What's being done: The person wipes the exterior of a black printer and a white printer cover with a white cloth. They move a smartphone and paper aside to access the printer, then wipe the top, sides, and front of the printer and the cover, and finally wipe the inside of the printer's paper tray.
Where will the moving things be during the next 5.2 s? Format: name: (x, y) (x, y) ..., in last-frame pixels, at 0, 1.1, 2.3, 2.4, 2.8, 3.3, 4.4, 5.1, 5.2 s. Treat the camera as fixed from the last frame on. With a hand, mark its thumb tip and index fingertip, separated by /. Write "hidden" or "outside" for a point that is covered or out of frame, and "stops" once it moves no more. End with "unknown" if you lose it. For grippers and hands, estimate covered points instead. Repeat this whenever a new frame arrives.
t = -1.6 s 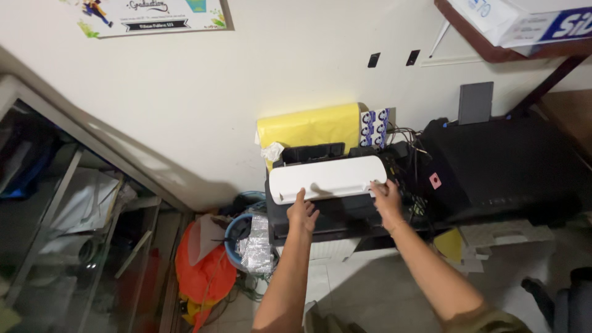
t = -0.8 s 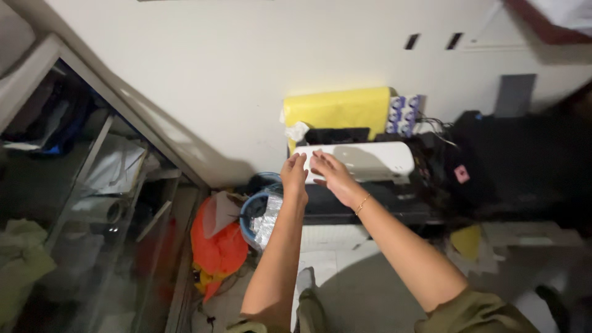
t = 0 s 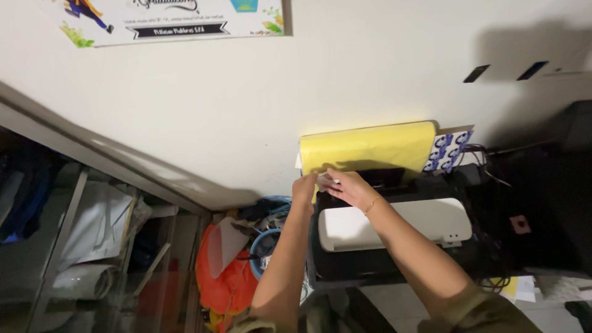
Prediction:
white oblong laminator: (395, 225) (395, 225) (413, 221) (409, 222) (405, 222) (412, 222) (399, 226) (402, 225) (405, 225)
crumpled white cloth: (326, 181) (453, 203) (356, 202) (386, 193) (433, 199) (368, 205) (417, 209) (437, 211) (429, 209)
left hand: (314, 173)/(318, 175) (409, 223)/(402, 193) (352, 249)/(338, 202) (355, 244)/(343, 199) (354, 251)/(360, 201) (361, 242)/(353, 200) (350, 214)/(349, 206) (344, 249)/(359, 208) (351, 243)/(363, 205)
right hand: (331, 169)/(325, 172) (456, 212)/(462, 205) (372, 230)/(359, 210) (395, 224)/(384, 204) (424, 226)/(421, 206) (380, 239)/(368, 216) (422, 233)/(416, 219) (436, 237)/(434, 222) (427, 241)/(423, 220)

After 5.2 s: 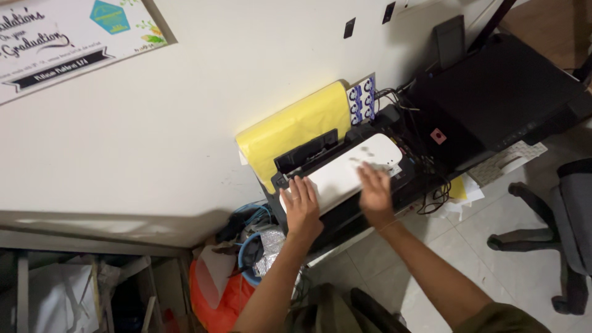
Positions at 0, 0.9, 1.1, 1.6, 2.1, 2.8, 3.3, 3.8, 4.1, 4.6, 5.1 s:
white oblong laminator: (340, 178) (335, 167) (336, 165) (336, 168) (335, 172) (344, 165) (345, 165) (339, 166) (339, 162) (340, 161) (345, 159)
crumpled white cloth: (362, 158) (331, 163) (311, 175) (357, 147) (364, 143) (315, 173) (310, 196) (377, 132) (336, 165) (377, 131) (397, 119)
left hand: (309, 213)/(305, 176) (309, 200)/(306, 172) (311, 198)/(305, 175) (309, 205)/(304, 175) (308, 207)/(302, 177) (309, 203)/(282, 184) (312, 204)/(289, 193) (307, 206)/(288, 195) (307, 204)/(285, 193) (310, 204)/(285, 195) (313, 201)/(290, 192)
right hand: (368, 186)/(358, 169) (341, 185)/(330, 173) (322, 198)/(312, 188) (358, 171)/(349, 156) (367, 164)/(359, 152) (329, 191)/(318, 182) (330, 211)/(315, 205) (387, 150)/(377, 143) (350, 183)/(339, 174) (387, 152)/(377, 145) (398, 139)/(389, 129)

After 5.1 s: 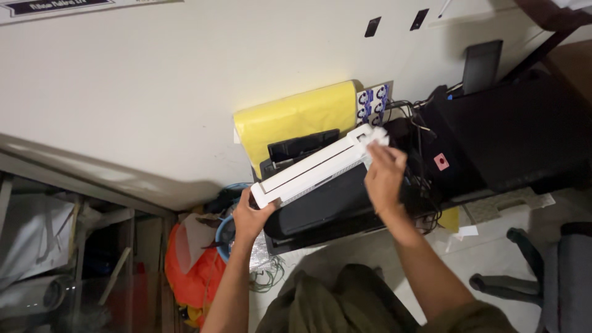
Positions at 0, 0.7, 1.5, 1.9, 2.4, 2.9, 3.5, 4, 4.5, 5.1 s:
white oblong laminator: (319, 166) (318, 170) (310, 171) (317, 167) (314, 175) (315, 168) (311, 177) (319, 168) (310, 174) (311, 171)
crumpled white cloth: (376, 139) (352, 157) (335, 173) (287, 211) (366, 149) (287, 190) (341, 146) (273, 179) (333, 142) (269, 178)
left hand: (276, 200)/(258, 186) (281, 212)/(265, 193) (317, 183)/(307, 158) (293, 190)/(288, 165) (323, 179)/(329, 156) (274, 209)/(278, 181) (334, 182)/(335, 162) (280, 207)/(268, 186) (335, 184)/(327, 153) (272, 199)/(264, 184)
right hand: (374, 159)/(367, 147) (354, 169)/(347, 162) (342, 182)/(337, 171) (291, 213)/(287, 207) (374, 165)/(369, 153) (286, 208)/(280, 207) (345, 160)/(338, 151) (281, 198)/(270, 186) (339, 161)/(332, 151) (281, 194)/(270, 184)

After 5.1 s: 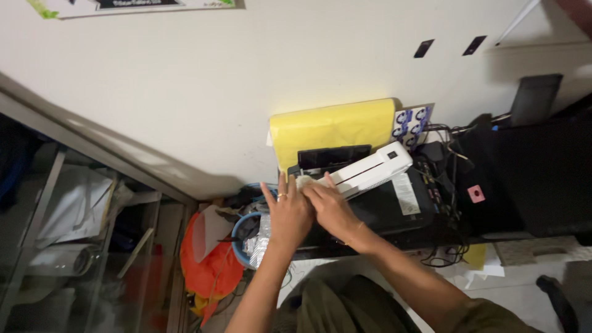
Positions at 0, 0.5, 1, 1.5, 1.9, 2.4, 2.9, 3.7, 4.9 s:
crumpled white cloth: (304, 182) (408, 146) (389, 150) (400, 145) (402, 142) (379, 160) (401, 156) (309, 183) hidden
left hand: (305, 203)/(299, 187) (396, 187)/(396, 151) (386, 184)/(381, 154) (396, 179)/(391, 150) (397, 184)/(393, 148) (370, 184)/(368, 162) (392, 184)/(396, 159) (309, 196)/(304, 183) (306, 203)/(305, 172)
right hand: (314, 200)/(305, 188) (411, 164)/(403, 152) (400, 171)/(392, 154) (407, 166)/(399, 149) (407, 164)/(403, 145) (380, 180)/(376, 167) (408, 182)/(401, 169) (317, 202)/(309, 192) (313, 210)/(305, 204)

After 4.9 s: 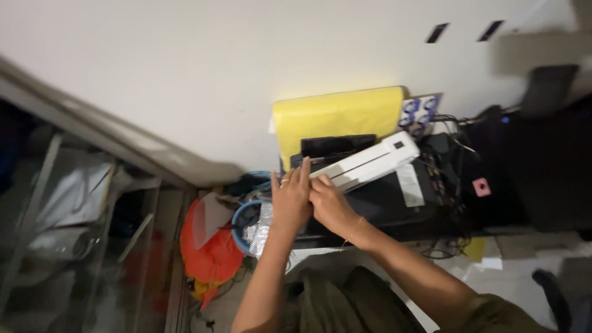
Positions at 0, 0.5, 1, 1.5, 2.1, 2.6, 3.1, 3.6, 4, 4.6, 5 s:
white oblong laminator: (352, 170) (349, 172) (355, 165) (360, 178) (360, 183) (363, 186) (358, 190) (359, 186) (354, 189) (359, 187) (359, 188)
crumpled white cloth: hidden (369, 147) (321, 162) (379, 169) (322, 174) (349, 175) (418, 169) (319, 170) (294, 179) (300, 191) (323, 193)
left hand: (305, 191)/(304, 159) (330, 197)/(323, 162) (324, 195)/(317, 171) (328, 193)/(331, 171) (322, 208)/(319, 171) (347, 211)/(344, 174) (405, 198)/(411, 174) (309, 192)/(310, 179) (286, 200)/(286, 189) (295, 215)/(293, 207) (319, 213)/(318, 206)
right hand: (311, 198)/(304, 191) (378, 158)/(366, 148) (334, 177)/(321, 168) (395, 176)/(384, 164) (331, 199)/(319, 185) (348, 198)/(343, 184) (412, 196)/(417, 177) (325, 192)/(314, 175) (301, 202)/(290, 186) (310, 216)/(295, 202) (330, 217)/(318, 202)

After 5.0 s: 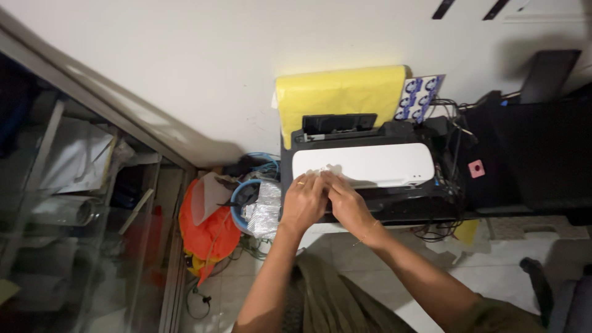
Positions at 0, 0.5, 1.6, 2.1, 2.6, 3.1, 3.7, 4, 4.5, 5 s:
crumpled white cloth: (327, 171) (374, 169) (450, 172) (448, 178) (445, 161) (443, 148) (434, 163) (421, 163) (381, 157) (333, 158)
left hand: (323, 191)/(322, 184) (366, 191)/(367, 173) (397, 198)/(405, 150) (387, 191)/(389, 151) (385, 169)/(398, 138) (391, 175)/(400, 152) (389, 182)/(401, 162) (389, 184)/(399, 163) (368, 186)/(376, 163) (330, 190)/(331, 163)
right hand: (333, 195)/(322, 181) (373, 193)/(368, 178) (451, 178)/(453, 171) (448, 178)/(443, 184) (445, 162)/(436, 167) (437, 156)/(442, 150) (427, 172)/(431, 165) (417, 183)/(415, 168) (378, 184)/(378, 169) (332, 184)/(331, 172)

